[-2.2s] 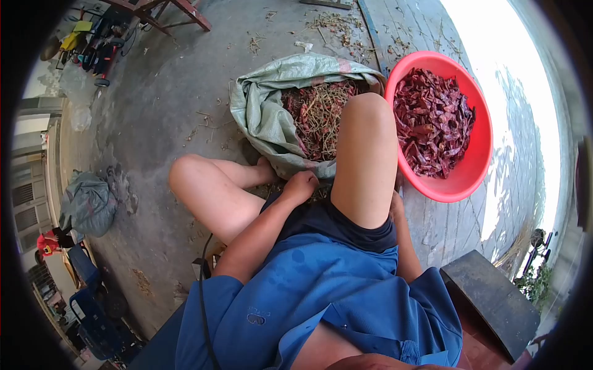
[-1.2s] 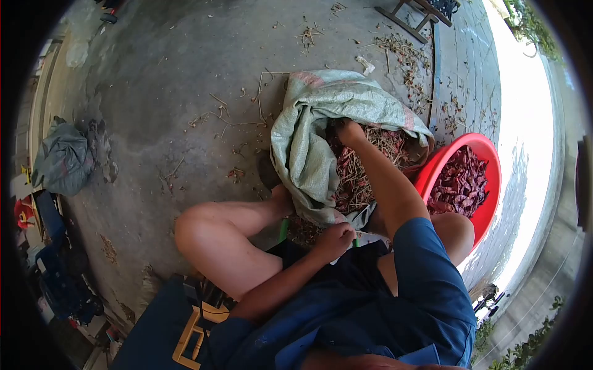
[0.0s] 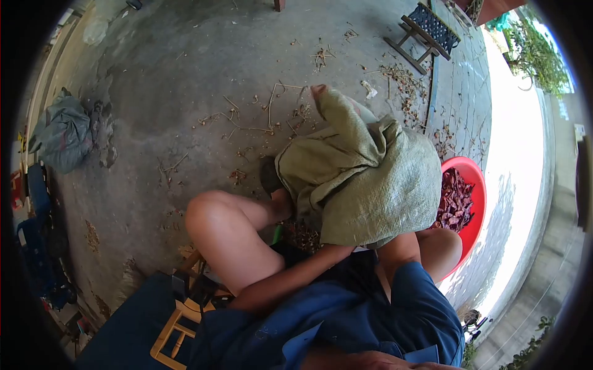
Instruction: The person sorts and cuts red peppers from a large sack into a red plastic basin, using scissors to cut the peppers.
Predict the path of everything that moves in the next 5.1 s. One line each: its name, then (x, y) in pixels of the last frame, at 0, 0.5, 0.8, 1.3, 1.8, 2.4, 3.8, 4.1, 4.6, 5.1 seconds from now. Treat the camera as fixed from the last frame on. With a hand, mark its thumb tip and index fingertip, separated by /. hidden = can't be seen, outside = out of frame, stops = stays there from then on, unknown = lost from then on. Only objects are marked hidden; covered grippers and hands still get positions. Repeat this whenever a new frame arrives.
green woven sack: (361, 171) (397, 201) (385, 190) (390, 204) (358, 161) (341, 175) (332, 155) (337, 148) (330, 148) (330, 148)
left hand: (358, 235)/(359, 233) (359, 254)/(356, 254) (357, 249)/(356, 249) (356, 242)/(355, 243) (356, 244)/(357, 246) (356, 241)/(356, 244) (351, 232)/(356, 236) (353, 226)/(359, 229) (349, 223)/(355, 228) (349, 220)/(354, 223)
right hand: (334, 103)/(338, 89) (344, 123)/(345, 101) (337, 120)/(336, 97) (293, 96)/(289, 76) (342, 71)/(335, 73) (385, 142)/(373, 141) (361, 112)/(364, 103) (368, 98)/(372, 99) (290, 141)/(288, 129) (356, 111)/(353, 105)

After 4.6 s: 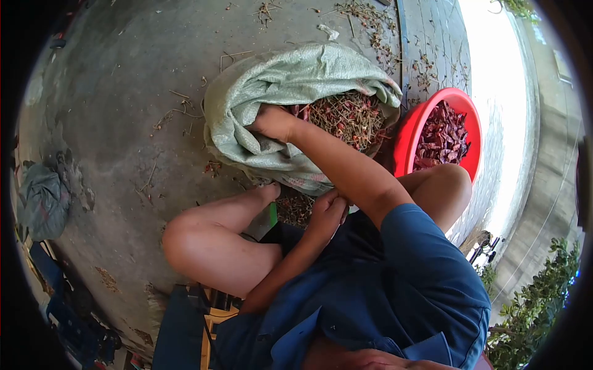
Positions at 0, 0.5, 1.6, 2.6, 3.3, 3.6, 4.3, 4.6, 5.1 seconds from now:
small dried red pepper: hidden hidden hidden hidden (336, 82) (336, 81) (349, 99) (406, 128) (424, 174)
left hand: (343, 199)/(350, 203) (342, 194)/(349, 196) (356, 209)/(360, 215) (347, 212)/(348, 216) (363, 208)/(365, 214) (353, 205)/(357, 210) (364, 216)/(368, 220) (369, 216)/(372, 219) (350, 227)/(352, 228)
right hand: (247, 123)/(242, 109) (317, 62)/(312, 55) (371, 129)/(362, 132) (353, 123)/(354, 125) (333, 95)/(342, 91) (334, 93)/(343, 88) (351, 103)/(347, 107) (408, 132)/(402, 136) (431, 175)/(420, 172)

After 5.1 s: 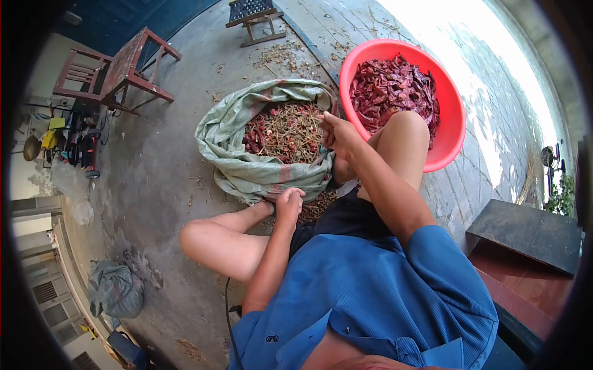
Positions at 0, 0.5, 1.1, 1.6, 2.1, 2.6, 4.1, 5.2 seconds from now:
small dried red pepper: (323, 118) (296, 193) (291, 188) (292, 194) (293, 204) (288, 212) (290, 188) (287, 191)
left hand: (300, 194)/(305, 195) (297, 195)/(303, 196) (283, 175)/(286, 175) (288, 186)/(293, 187) (287, 183)/(292, 184) (282, 186)/(290, 188) (286, 190)/(287, 191) (284, 190)/(292, 197)
right hand: (329, 115)/(319, 120) (292, 188)/(291, 187) (297, 187)/(300, 190) (293, 194)/(292, 192) (288, 197)/(286, 195) (285, 208)/(283, 207) (290, 190)/(294, 187) (285, 188)/(288, 187)

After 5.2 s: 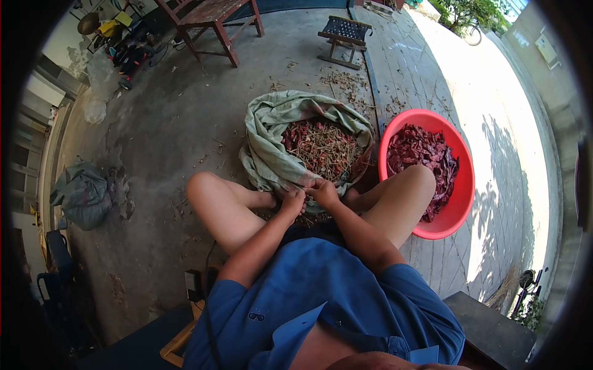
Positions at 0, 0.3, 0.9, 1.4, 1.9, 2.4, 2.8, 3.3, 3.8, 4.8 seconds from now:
small dried red pepper: (305, 191) (306, 192) (311, 188) (316, 175) (317, 178) (306, 175) (308, 173) (325, 181) hidden hidden
left hand: (303, 189)/(306, 199) (307, 191)/(307, 201) (312, 190)/(313, 196) (317, 177)/(318, 183) (317, 181)/(317, 186) (306, 177)/(305, 183) (307, 175)/(307, 180) (321, 183)/(320, 189) (324, 189)/(324, 196) (318, 182)/(319, 190)
right hand: (305, 188)/(307, 188) (307, 193)/(310, 190) (314, 186)/(312, 189) (324, 171)/(320, 174) (322, 174)/(322, 178) (336, 176)/(338, 173) (320, 181)/(317, 176) (332, 174)/(332, 173) (350, 148)/(351, 143) (322, 159)/(329, 156)

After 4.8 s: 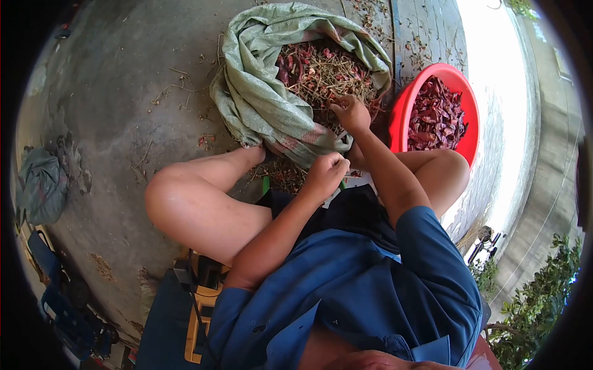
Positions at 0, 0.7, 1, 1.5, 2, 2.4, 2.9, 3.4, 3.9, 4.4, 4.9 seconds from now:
broad dried red pepper: (335, 105) (354, 137) (366, 155) (329, 160) (330, 183) (328, 180) (322, 170) (331, 171) (332, 171) (339, 163) (354, 156)
left hand: (346, 162)/(345, 172) (343, 161)/(342, 170) (335, 160)/(334, 169) (334, 172)/(336, 166) (332, 194)/(326, 185) (328, 193)/(320, 183) (327, 172)/(322, 174) (332, 177)/(331, 175) (335, 175)/(332, 177) (343, 168)/(344, 170) (355, 165)/(356, 166)
right hand: (336, 108)/(345, 103) (360, 136)/(356, 130) (373, 157)/(370, 146) (341, 158)/(337, 148) (335, 179)/(331, 175) (332, 188)/(324, 183) (335, 173)/(329, 171) (337, 166)/(336, 167) (342, 168)/(341, 170) (353, 156)/(347, 158) (364, 145)/(355, 147)

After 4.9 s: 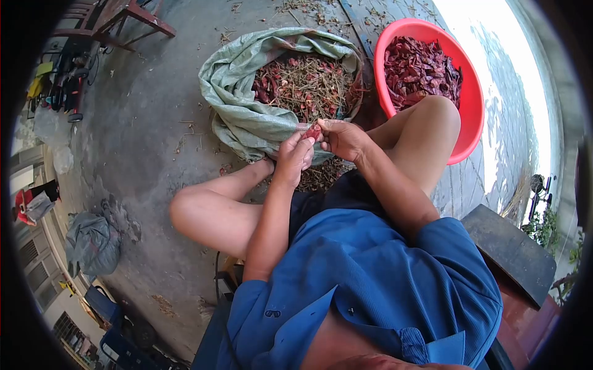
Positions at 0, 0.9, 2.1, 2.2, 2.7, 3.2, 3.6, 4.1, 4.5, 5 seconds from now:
long dried red pepper: hidden hidden hidden hidden (269, 87) (284, 73) (313, 149) (288, 154) (304, 162) (311, 167)
left hand: (312, 139)/(316, 140) (307, 142)/(310, 142) (320, 144)/(324, 145) (314, 145)/(318, 147) (299, 141)/(305, 140) (306, 142)/(310, 141) (302, 145)/(307, 145) (306, 148)/(309, 146) (318, 164)/(316, 160) (318, 180)/(311, 174)
right hand: (320, 121)/(314, 125) (331, 110)/(327, 111) (354, 79)/(354, 68) (308, 97)/(309, 89) (268, 94)/(279, 88) (296, 79)/(297, 80) (340, 155)/(333, 149) (302, 150)/(300, 149) (310, 161)/(309, 162) (327, 180)/(318, 178)

